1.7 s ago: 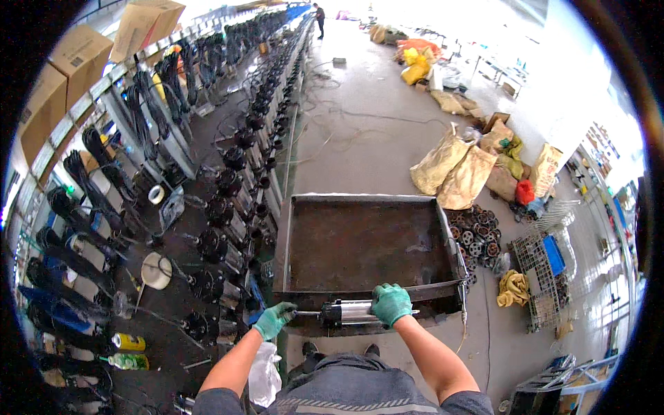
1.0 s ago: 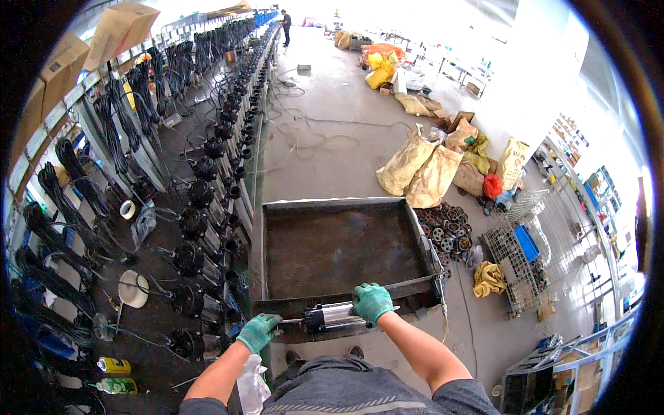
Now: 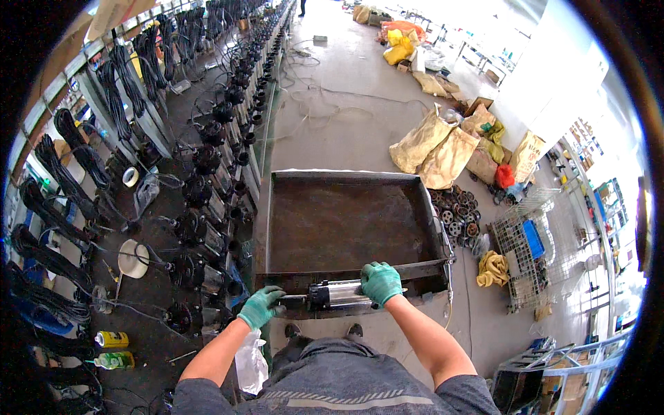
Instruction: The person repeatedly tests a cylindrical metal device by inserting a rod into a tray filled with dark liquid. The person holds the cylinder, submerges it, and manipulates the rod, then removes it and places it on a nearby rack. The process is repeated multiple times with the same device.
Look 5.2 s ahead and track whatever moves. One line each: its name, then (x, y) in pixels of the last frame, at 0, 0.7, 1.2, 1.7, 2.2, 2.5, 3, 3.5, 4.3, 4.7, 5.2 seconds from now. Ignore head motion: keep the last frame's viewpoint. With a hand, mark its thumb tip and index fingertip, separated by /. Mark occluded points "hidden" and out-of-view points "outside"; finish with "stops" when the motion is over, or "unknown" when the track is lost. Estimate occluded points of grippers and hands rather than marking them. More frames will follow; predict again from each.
short metal rod tool: hidden hidden hidden hidden (386, 290) (386, 290) (385, 290) (385, 292) (384, 290) (385, 288) (417, 275)
left hand: (283, 302)/(280, 290) (279, 291)/(281, 291) (256, 280)/(262, 293) (271, 306)/(263, 289) (323, 312)/(317, 278) (326, 311)/(316, 277) (324, 310)/(315, 276) (324, 310)/(315, 277) (324, 310)/(316, 277) (327, 312)/(316, 276) (284, 292)/(287, 279)
right hand: (362, 279)/(366, 275) (366, 276)/(368, 274) (366, 277)/(367, 272) (360, 275)/(362, 268) (389, 294)/(390, 294) (383, 293)/(380, 289) (388, 293)/(389, 296) (388, 288)/(387, 295) (386, 288)/(380, 282) (386, 291)/(379, 282) (416, 287)/(419, 283)

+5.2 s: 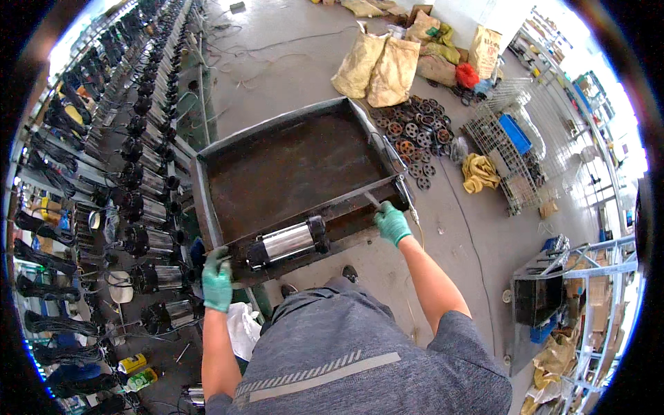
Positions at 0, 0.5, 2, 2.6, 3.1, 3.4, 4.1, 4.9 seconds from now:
steel cylindrical pump with black ends and cable: (287, 243) (333, 218) (275, 247) (333, 221) (337, 219) (306, 230) (201, 344) (160, 277)
short metal rod tool: (373, 201) (403, 189) hidden hidden hidden hidden hidden hidden
left hand: (225, 264)/(224, 250) (262, 252)/(262, 231) (202, 267)/(210, 276) (244, 251)/(256, 259) (247, 294)/(241, 289) (189, 308)/(189, 308) (148, 392)/(153, 389) (179, 363)/(179, 363)
right hand: (375, 215)/(379, 210) (404, 203)/(409, 197) (305, 229)/(314, 216) (362, 216)/(365, 212) (362, 216)/(360, 202) (358, 206)/(346, 200) (225, 315)/(228, 312) (221, 329)/(218, 326)

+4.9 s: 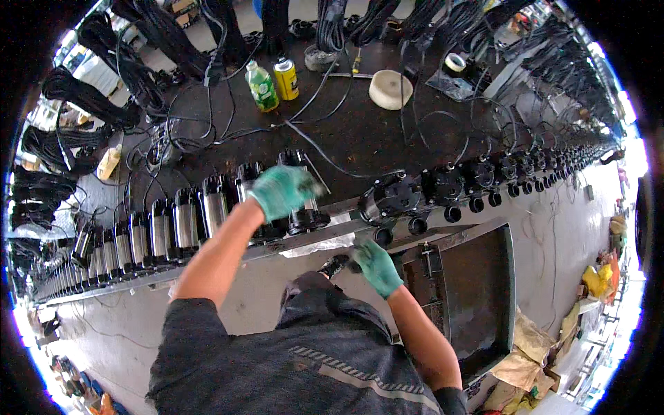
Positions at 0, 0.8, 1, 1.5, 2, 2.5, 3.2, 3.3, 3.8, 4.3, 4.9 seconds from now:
steel cylindrical pump with black ends and cable: (302, 197) (416, 282) (443, 330) (434, 337) (436, 336) (427, 323) (425, 319) (425, 319) (426, 321) stops
short metal rod tool: hidden hidden hidden hidden hidden (427, 399) (426, 367) (423, 359) (427, 358) (428, 359) (418, 348)
left hand: (317, 194)/(309, 184) (482, 328)/(467, 322) (482, 376)/(478, 365) (422, 267)/(408, 267) (421, 305)/(419, 288) (413, 308)/(422, 285) (414, 305)/(420, 281) (413, 306)/(420, 281) stops
right hand: (355, 252)/(354, 242) (412, 311)/(414, 297) (430, 344)/(439, 332) (440, 358)/(445, 355) (434, 366)/(440, 363) (419, 398)/(417, 404) (424, 376)/(425, 373) (420, 366)/(424, 364) (427, 360)/(428, 356) (440, 362)/(434, 356) (428, 350)/(423, 347)

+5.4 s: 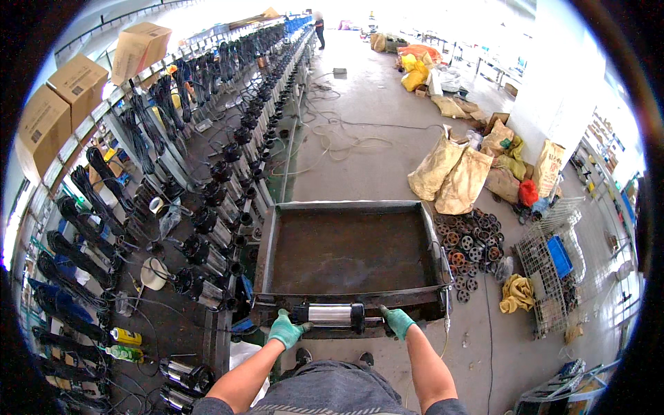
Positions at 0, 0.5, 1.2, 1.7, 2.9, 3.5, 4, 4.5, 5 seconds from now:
air gun with yellow hose: (447, 308) (447, 308) (447, 308) (447, 308) (444, 291) (397, 328) (395, 329) (420, 327) (447, 309)
right hand: (380, 308)/(380, 322) (381, 308)/(376, 310) (379, 324)/(377, 311) (377, 308)/(374, 313) (435, 284)/(446, 281) (391, 310)/(388, 315) (390, 309)/(387, 314) (412, 309)/(411, 314) (445, 290)/(448, 291)

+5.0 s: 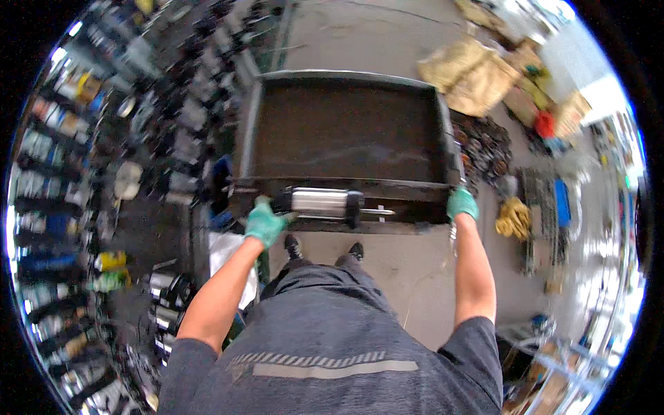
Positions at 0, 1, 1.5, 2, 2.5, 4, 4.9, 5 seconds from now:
left hand: (292, 216)/(268, 201) (245, 186)/(244, 183) (254, 198)/(258, 201) (255, 192)/(262, 197) (263, 212)/(264, 202) (258, 205)/(252, 195) (252, 210)/(248, 199) (252, 209)/(247, 201)
right hand: (453, 193)/(455, 195) (341, 185)/(349, 186) (341, 185)/(348, 185) (342, 185)/(349, 186) (342, 186)/(349, 187) (336, 186)/(343, 188) stops

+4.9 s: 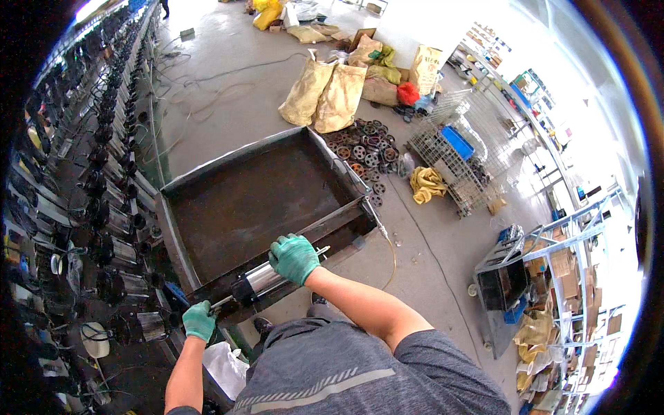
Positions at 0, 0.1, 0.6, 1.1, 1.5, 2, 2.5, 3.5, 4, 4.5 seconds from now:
air gun with yellow hose: (376, 218) (376, 218) (376, 218) (376, 218) (376, 218) (376, 218) (376, 218) (278, 277) (206, 335) (212, 330)
left hand: (217, 312)/(208, 305) (217, 310)/(208, 306) (216, 307)/(210, 302) (211, 306)/(205, 306) (209, 301)/(212, 305) (215, 310)/(210, 303) (214, 314)/(209, 303) (249, 291)/(234, 271) (182, 313)/(190, 317) (199, 303)/(206, 310)
right hand: (273, 254)/(279, 252) (273, 253)/(279, 251) (273, 255)/(277, 252) (273, 255)/(277, 252) (272, 255)/(276, 252) (272, 256)/(276, 253) (270, 256)/(275, 252) (291, 300)/(286, 289) (279, 266)/(276, 255) (283, 251)/(283, 248)

